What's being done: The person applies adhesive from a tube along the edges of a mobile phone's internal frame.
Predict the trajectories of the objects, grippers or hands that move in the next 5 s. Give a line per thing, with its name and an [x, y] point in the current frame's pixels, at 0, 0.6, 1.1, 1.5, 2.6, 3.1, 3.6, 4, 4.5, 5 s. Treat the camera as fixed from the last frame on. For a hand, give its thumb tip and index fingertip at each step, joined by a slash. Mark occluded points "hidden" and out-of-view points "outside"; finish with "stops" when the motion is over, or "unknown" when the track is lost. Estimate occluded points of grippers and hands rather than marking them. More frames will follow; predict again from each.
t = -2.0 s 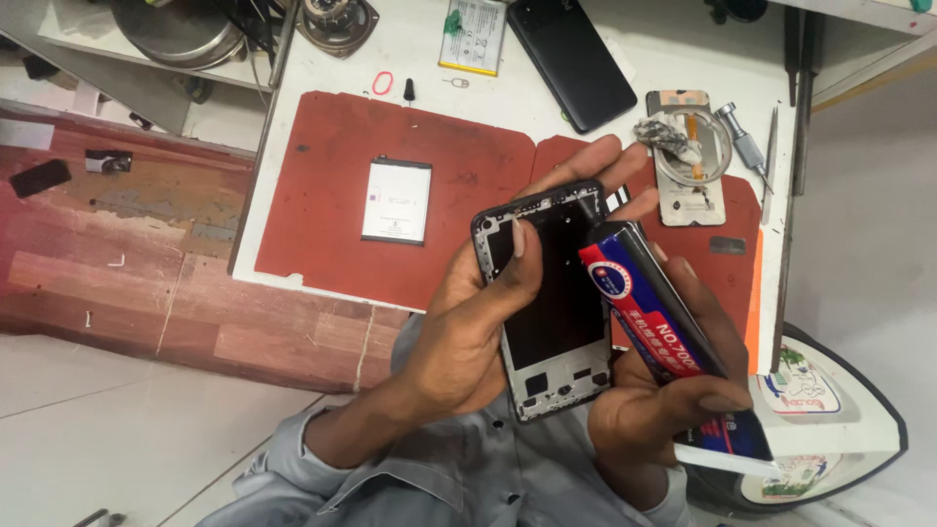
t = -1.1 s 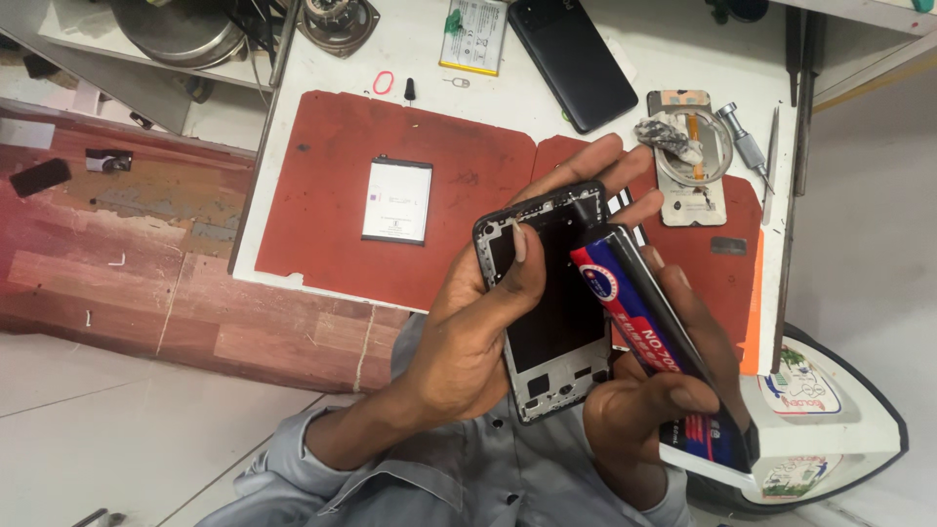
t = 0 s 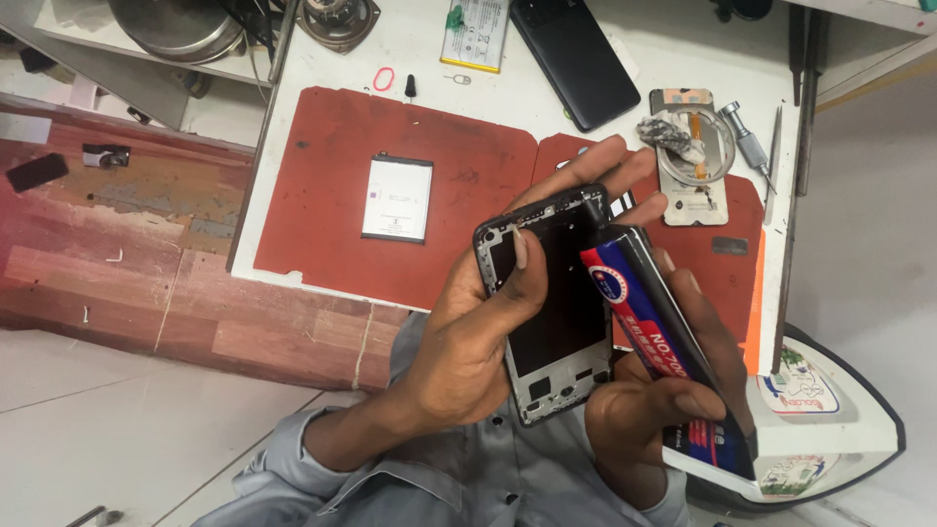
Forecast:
black and silver phone frame: [552, 305] [552, 304] [553, 305] [553, 308] [569, 254] [601, 298] [580, 248] stops
blue and red adhesive tube: [665, 347] [669, 346] [674, 348] [674, 352] [709, 268] [781, 223] [640, 339] [598, 349] stops
left hand: [522, 239]/[601, 162] [521, 240]/[602, 163] [522, 239]/[600, 165] [525, 245]/[600, 166] [538, 239]/[542, 125] [540, 184]/[666, 212] [522, 157]/[638, 163] [524, 154]/[645, 163] [525, 158]/[645, 166] [524, 162]/[642, 169]
right hand: [707, 398]/[699, 289] [708, 398]/[703, 290] [718, 399]/[709, 295] [719, 396]/[711, 300] [764, 310]/[682, 227] [855, 261]/[756, 217] [684, 377]/[656, 287] [609, 377]/[595, 277] [610, 377]/[602, 282] [615, 376]/[602, 286]

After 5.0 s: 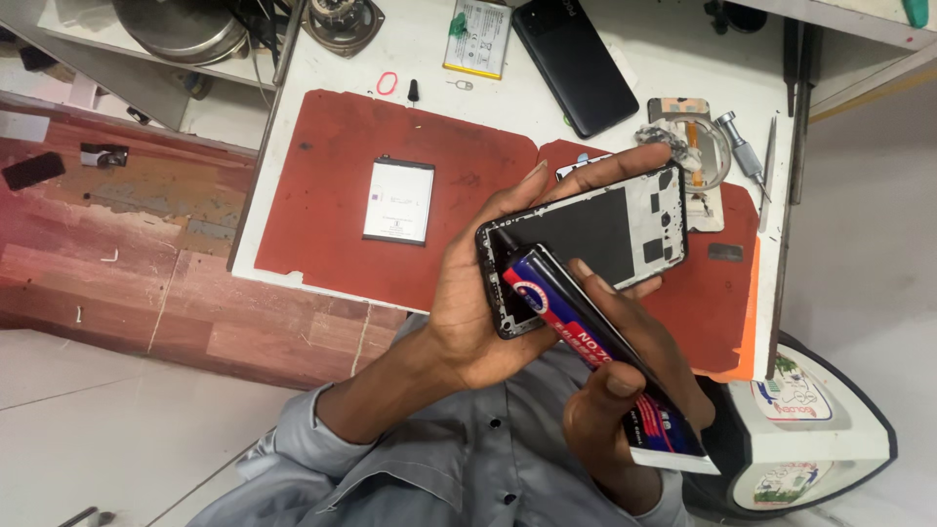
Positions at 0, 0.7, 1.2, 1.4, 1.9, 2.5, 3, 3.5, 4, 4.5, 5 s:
blue and red adhesive tube: [603, 350] [613, 349] [622, 347] [623, 349] [631, 345] [633, 341] [637, 343] [639, 342] [648, 337] [643, 340] [655, 340]
left hand: [532, 161]/[647, 170] [529, 160]/[649, 168] [528, 157]/[651, 167] [529, 158]/[647, 171] [527, 158]/[645, 170] [523, 161]/[644, 166] [522, 160]/[642, 167] [518, 155]/[637, 166] [515, 161]/[636, 170] [512, 160]/[634, 169] [509, 157]/[625, 177]
right hand: [621, 371]/[606, 284] [636, 376]/[618, 283] [647, 373]/[627, 282] [648, 376]/[630, 282] [657, 381]/[631, 281] [659, 373]/[638, 277] [669, 374]/[634, 272] [667, 373]/[644, 275] [676, 365]/[655, 274] [674, 369]/[646, 274] [681, 371]/[660, 282]

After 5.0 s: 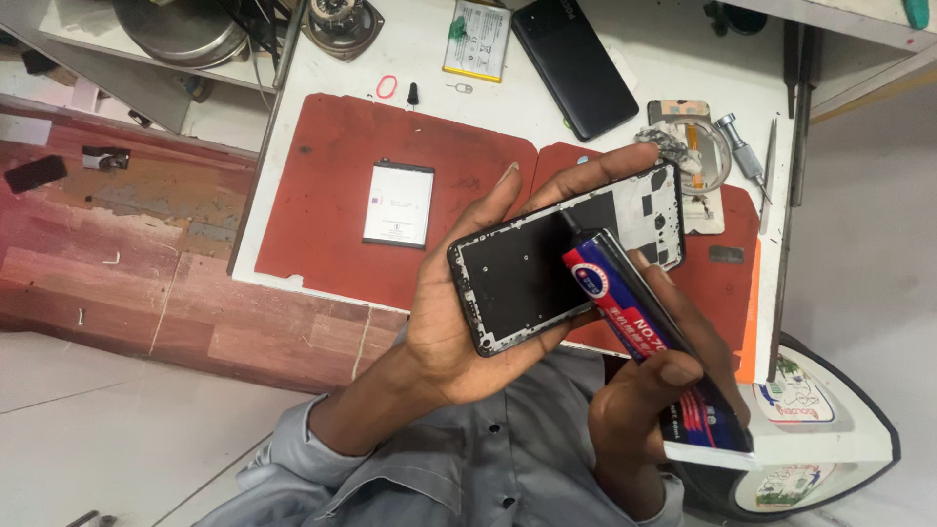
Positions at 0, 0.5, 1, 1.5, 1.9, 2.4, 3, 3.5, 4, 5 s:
blue and red adhesive tube: [654, 340] [659, 336] [660, 337] [667, 328] [672, 328] [679, 326] [685, 323] [686, 325] [694, 327] [700, 324]
left hand: [507, 156]/[624, 176] [507, 157]/[627, 177] [498, 164]/[620, 149] [494, 163]/[628, 151] [497, 161]/[632, 151] [496, 159]/[628, 159] [494, 164]/[622, 163] [488, 171]/[621, 158] stops
right hand: [681, 372]/[660, 281] [689, 366]/[666, 279] [694, 371]/[668, 279] [699, 357]/[680, 276] [706, 354]/[688, 274] [711, 354]/[697, 275] [719, 346]/[704, 275] [723, 346]/[703, 276] [729, 345]/[715, 279] [739, 343]/[723, 278]

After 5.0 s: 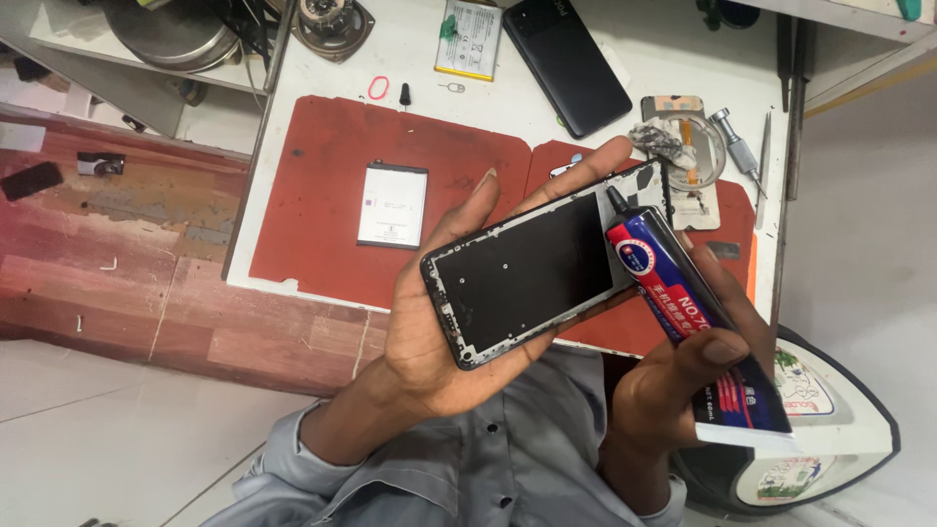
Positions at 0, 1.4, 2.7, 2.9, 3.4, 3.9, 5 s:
blue and red adhesive tube: [695, 319] [708, 314] [717, 314] [716, 316] [722, 315] [732, 311] [736, 313]
right hand: [734, 337]/[718, 272] [745, 329]/[738, 272] [753, 330]/[745, 274] [757, 328]/[751, 266] [758, 327]/[749, 269] [762, 329]/[756, 267] [774, 328]/[768, 267]

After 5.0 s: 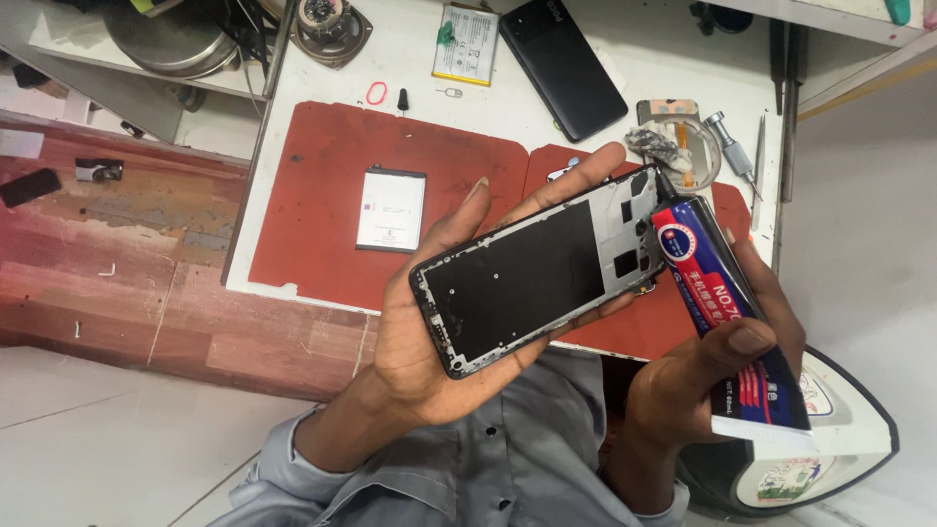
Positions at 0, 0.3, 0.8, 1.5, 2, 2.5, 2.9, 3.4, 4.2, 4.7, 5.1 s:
black and silver phone frame: [539, 269] [537, 268] [539, 270] [537, 268] [532, 268] [504, 268] [532, 283] [539, 289] [541, 302] stops
blue and red adhesive tube: [729, 313] [732, 312] [729, 316] [724, 310] [722, 321] [735, 290] [703, 304] [668, 317] [626, 336] [606, 342] [610, 344]
left hand: [471, 176]/[607, 162] [468, 172]/[608, 159] [470, 179]/[606, 162] [473, 178]/[602, 161] [478, 197]/[590, 164] [549, 299]/[460, 129] [541, 334]/[480, 144] [408, 210]/[545, 149] [440, 201]/[571, 191] [447, 202]/[571, 196] [451, 205]/[571, 201]
right hand: [766, 327]/[761, 267] [766, 331]/[758, 270] [762, 329]/[763, 273] [757, 323]/[750, 267] [761, 335]/[750, 282] [807, 305]/[740, 240] [782, 330]/[724, 256] [740, 347]/[678, 270] [654, 378]/[638, 279] [619, 375]/[617, 273] [621, 373]/[627, 271]

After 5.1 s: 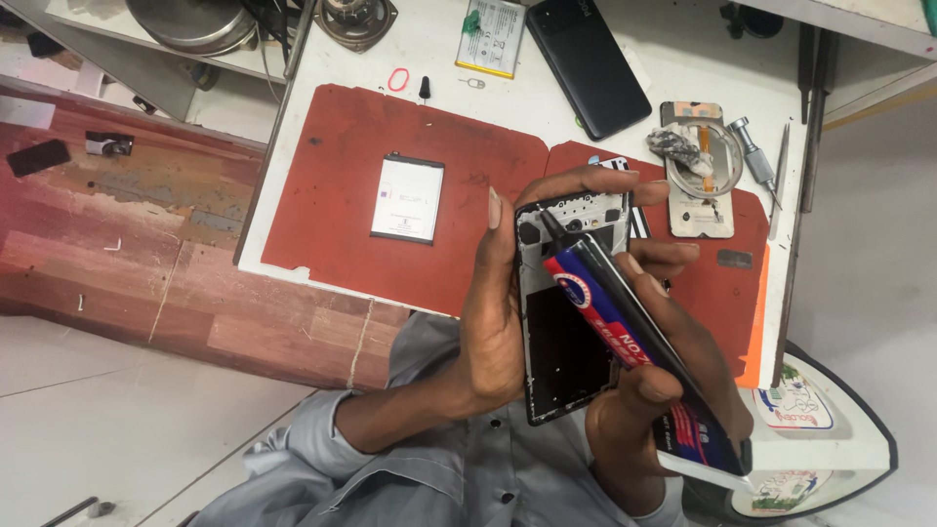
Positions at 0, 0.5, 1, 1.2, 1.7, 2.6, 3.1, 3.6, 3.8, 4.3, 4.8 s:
blue and red adhesive tube: [640, 351] [636, 355] [636, 355] [647, 351] [646, 350] [654, 348] [659, 345] [658, 346] [662, 343] [662, 342] [670, 341]
left hand: [485, 204]/[605, 206] [483, 206]/[603, 205] [482, 207]/[606, 203] [482, 207]/[606, 202] [482, 203]/[610, 186] [486, 210]/[606, 197] [482, 202]/[605, 195] [484, 208]/[603, 192] [486, 212]/[610, 182] [482, 208]/[605, 187] [481, 211]/[611, 175]
right hand: [654, 381]/[658, 279] [658, 387]/[653, 285] [651, 382]/[643, 282] [667, 388]/[660, 288] [663, 379]/[660, 286] [677, 380]/[667, 289] [680, 369]/[672, 283] [686, 371]/[667, 289] [690, 369]/[675, 287] [686, 367]/[671, 287] [697, 365]/[684, 292]

